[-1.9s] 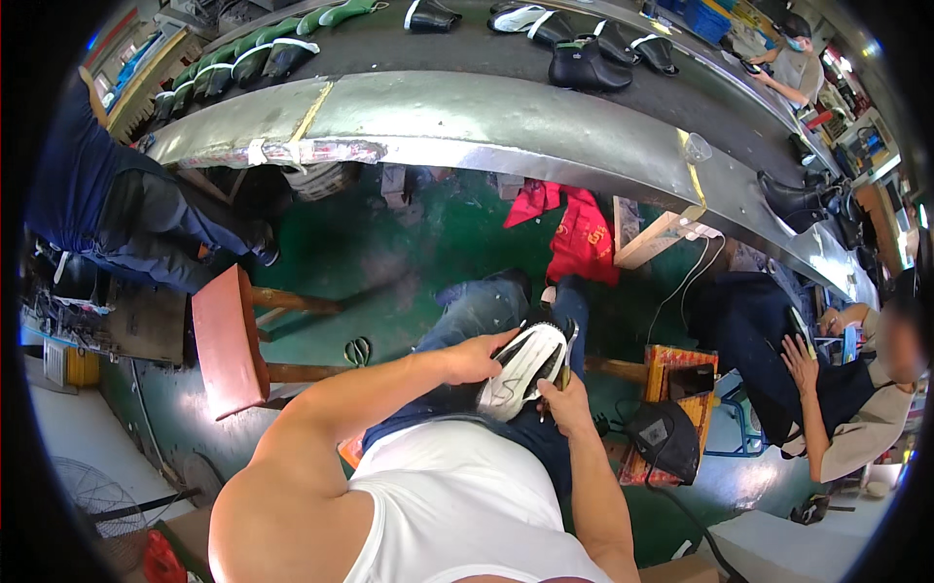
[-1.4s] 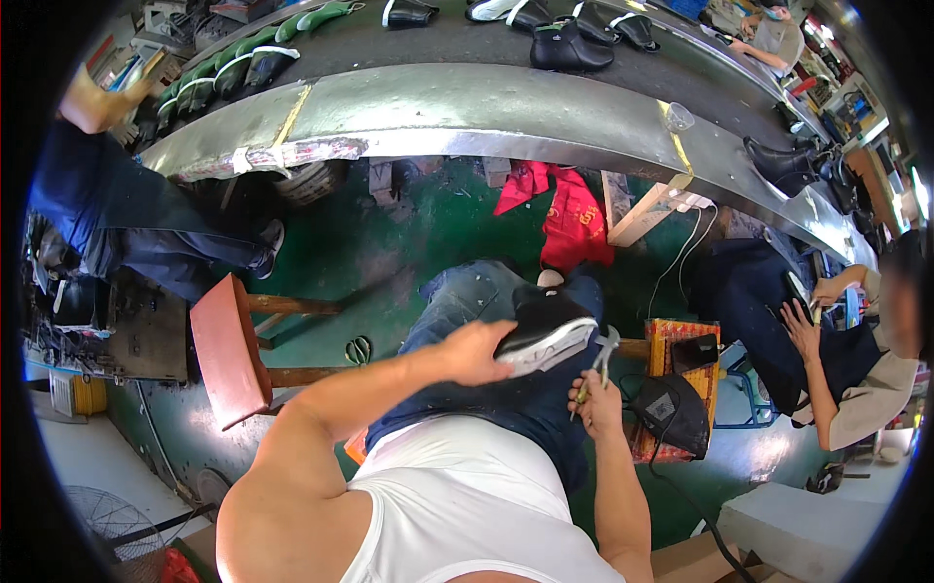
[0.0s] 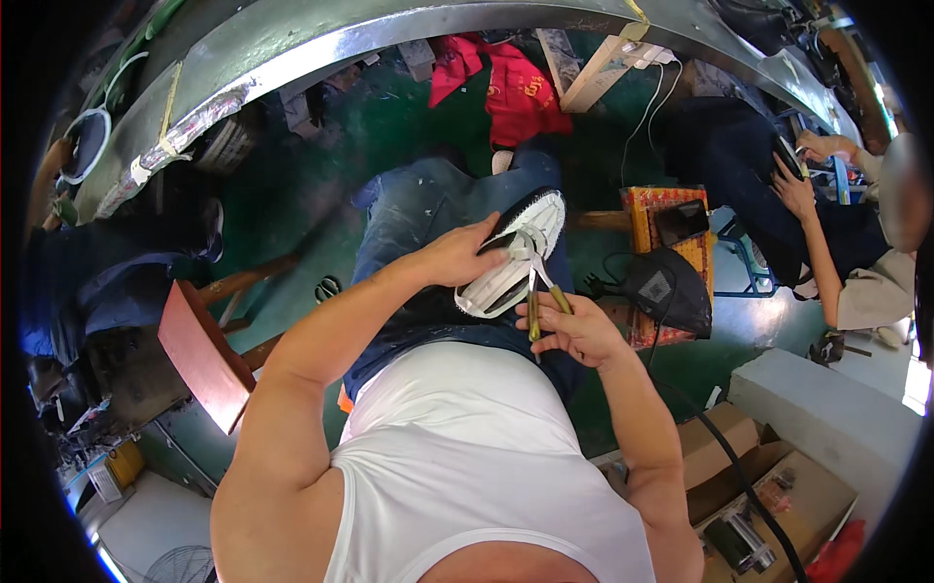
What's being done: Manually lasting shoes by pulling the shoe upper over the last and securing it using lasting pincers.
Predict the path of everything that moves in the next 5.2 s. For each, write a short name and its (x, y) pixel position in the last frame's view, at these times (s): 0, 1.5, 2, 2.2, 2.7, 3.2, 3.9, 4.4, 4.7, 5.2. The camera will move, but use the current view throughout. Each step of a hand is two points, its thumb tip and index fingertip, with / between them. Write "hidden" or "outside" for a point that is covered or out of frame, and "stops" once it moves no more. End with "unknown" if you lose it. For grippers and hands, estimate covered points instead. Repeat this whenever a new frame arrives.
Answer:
metal lasting pincers: (537, 271) (542, 272) (520, 277) (530, 285) (564, 253) (533, 242) (543, 201) (537, 229) (528, 253) (559, 270)
black ankle boot with white insole: (512, 255) (510, 256) (492, 237) (501, 237) (508, 243) (503, 236) (508, 234) (509, 240) (503, 243) (500, 237)
left hand: (502, 244)/(490, 210) (485, 240)/(491, 225) (484, 273)/(467, 217) (493, 281)/(483, 215) (505, 263)/(485, 201) (496, 246)/(491, 195) (501, 241)/(514, 207) (505, 242)/(470, 195) (492, 264)/(462, 210) (516, 201)/(488, 198)
right hand: (543, 309)/(527, 303) (575, 291)/(578, 280) (550, 280)/(541, 261) (550, 289)/(548, 273) (573, 292)/(567, 285) (531, 269)/(530, 282) (551, 213)/(556, 239) (541, 244)/(551, 255) (539, 273)/(556, 281) (560, 286)/(552, 302)

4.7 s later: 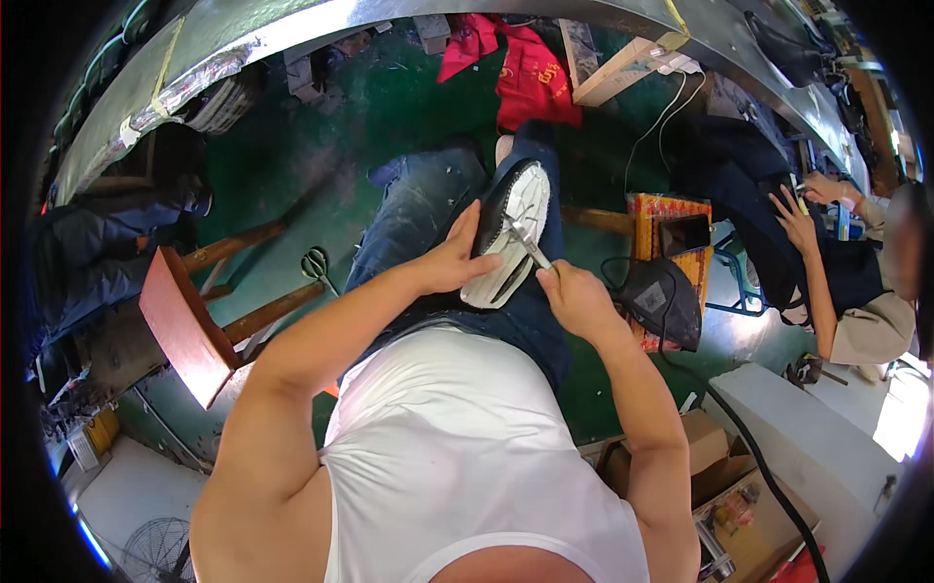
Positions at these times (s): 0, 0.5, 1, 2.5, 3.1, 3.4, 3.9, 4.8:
metal lasting pincers: (531, 249) (560, 268) (580, 262) (511, 258) (530, 258) (517, 204) (500, 218) (499, 241)
black ankle boot with white insole: (506, 235) (502, 227) (464, 237) (492, 241) (490, 228) (493, 232) stops
left hand: (493, 256)/(466, 195) (525, 193)/(493, 184) (369, 193)/(436, 204) (484, 248)/(470, 224) (458, 208)/(462, 208) (474, 220)/(461, 211) (485, 229)/(459, 212) (484, 249)/(464, 212)
right hand: (541, 271)/(556, 280) (560, 285)/(549, 299) (588, 271)/(559, 286) (536, 292)/(548, 275) (535, 289)/(544, 290) (526, 227)/(544, 228) (515, 247)/(535, 252) (510, 259)/(531, 262)

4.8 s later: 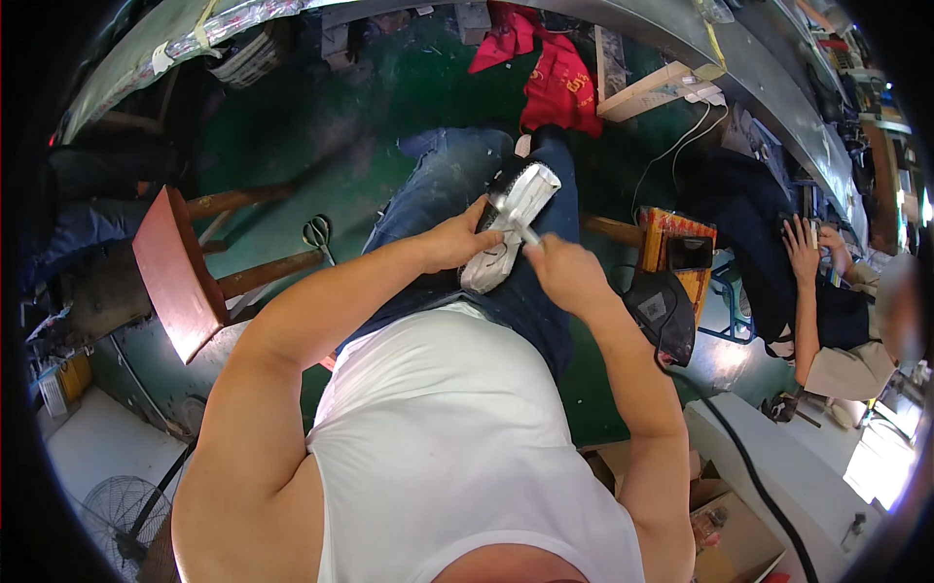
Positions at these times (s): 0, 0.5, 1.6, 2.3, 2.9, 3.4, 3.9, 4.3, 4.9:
metal lasting pincers: (520, 229) (572, 224) (559, 202) (582, 217) (594, 195) (593, 182) (567, 205) (590, 225) (561, 191)
black ankle boot with white insole: (509, 226) (505, 221) (444, 209) outside outside outside outside hidden hidden
black ankle boot with white insole: hidden hidden outside outside outside outside hidden (518, 180) (502, 217)
left hand: (502, 236)/(484, 199) (513, 209)/(492, 210) (441, 216)/(445, 190) outside outside unknown
right hand: (528, 247)/(547, 255) (558, 241)/(557, 258) (539, 221)/(531, 223) (580, 223)/(559, 232) (594, 202)/(573, 211) (591, 187)/(570, 196) (566, 210)/(551, 221) (578, 231)/(565, 238) (528, 223)/(555, 209)

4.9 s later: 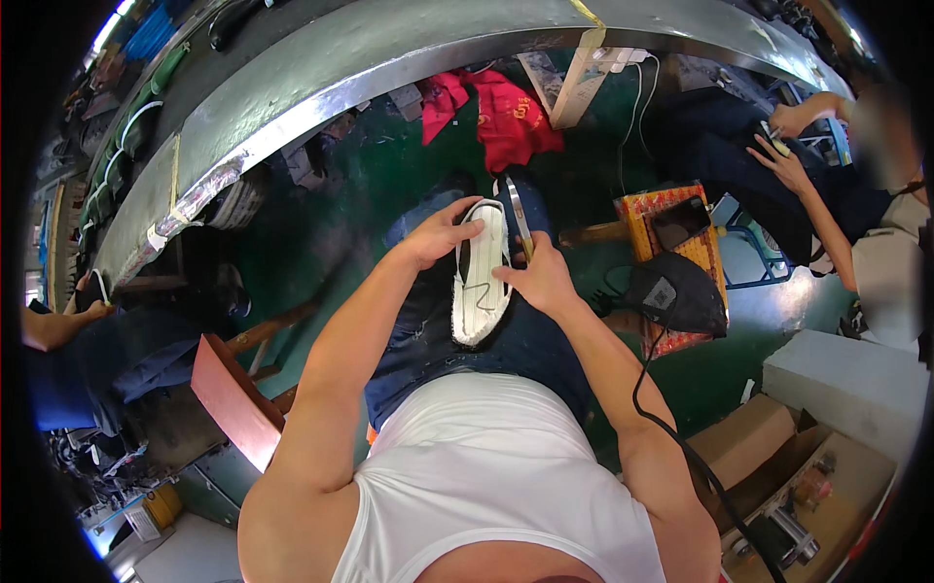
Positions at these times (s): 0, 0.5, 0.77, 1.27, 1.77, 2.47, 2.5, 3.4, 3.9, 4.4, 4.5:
metal lasting pincers: (521, 226) (557, 256) (532, 309) (520, 298) (518, 298) (525, 223) (523, 223) (612, 227) (578, 285) (533, 300) (529, 284)
black ankle boot with white insole: (482, 271) (477, 282) (472, 293) (473, 297) (467, 288) (505, 305) (503, 304) (546, 286) (480, 277) (513, 281) (511, 279)
left hand: (487, 223)/(485, 198) (475, 253)/(469, 208) (469, 274)/(443, 209) (462, 269)/(458, 226) (452, 279)/(454, 232) (499, 361)/(476, 270) (501, 363)/(478, 271) (471, 306)/(410, 240) (506, 248)/(484, 218) (486, 281)/(488, 268) (486, 284)/(487, 269)
right hand: (501, 269)/(526, 243) (545, 289)/(543, 286) (536, 350)/(524, 334) (521, 330)/(521, 330) (529, 326)/(518, 297) (535, 250)/(490, 263) (537, 250)/(491, 262) (596, 269)/(569, 257) (574, 308)/(565, 294) (541, 322)/(532, 325) (537, 323)/(539, 326)

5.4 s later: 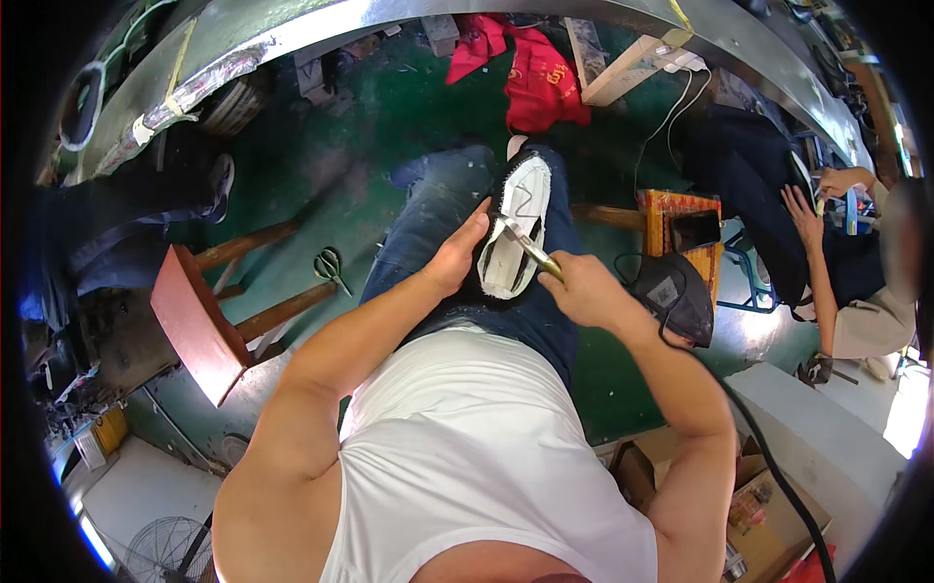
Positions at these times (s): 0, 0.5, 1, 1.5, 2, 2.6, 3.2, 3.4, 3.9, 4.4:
metal lasting pincers: (531, 248) (543, 221) (551, 232) (538, 185) (542, 191) (538, 239) (591, 254) (580, 258) (528, 278) (533, 262)
left hand: (484, 212)/(491, 198) (512, 220)/(492, 185) (508, 223)/(516, 184) (511, 223)/(524, 188) (509, 224)/(477, 190) (511, 242)/(483, 183) (480, 234)/(476, 194) (502, 262)/(460, 205) (511, 289)/(473, 224) (503, 284)/(478, 219)
right hand: (543, 278)/(553, 271) (563, 246)/(568, 240) (557, 250)/(547, 257) (553, 200)/(569, 219) (557, 211)/(567, 227) (551, 259)/(558, 268) (584, 268)/(573, 272) (572, 285)/(570, 272) (566, 306)/(556, 279) (574, 289)/(569, 266)

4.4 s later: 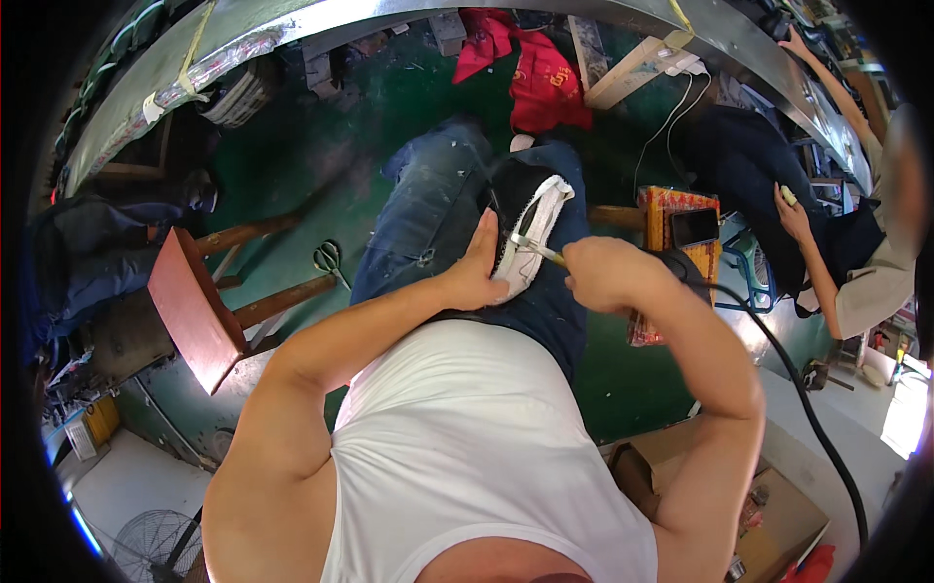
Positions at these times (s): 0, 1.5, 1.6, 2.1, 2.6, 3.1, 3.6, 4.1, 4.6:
metal lasting pincers: (540, 251) (559, 185) (550, 196) (546, 221) (540, 231) (587, 185) (511, 219) (586, 155) outside
black ankle boot with white insole: (528, 230) (516, 212) (518, 214) (513, 223) (511, 223) (530, 197) (465, 231) outside outside
left hand: (509, 274)/(485, 209) (512, 232)/(524, 195) (512, 236)/(525, 199) (506, 233)/(479, 191) (518, 227)/(479, 184) (509, 253)/(494, 167) (485, 229)/(479, 209) outside outside
right hand: (580, 278)/(575, 256) (569, 214)/(573, 225) (555, 216)/(570, 226) (551, 242)/(559, 257) (550, 248)/(561, 266) (561, 214)/(550, 213) (495, 250)/(501, 233) (563, 194)/(561, 177) outside

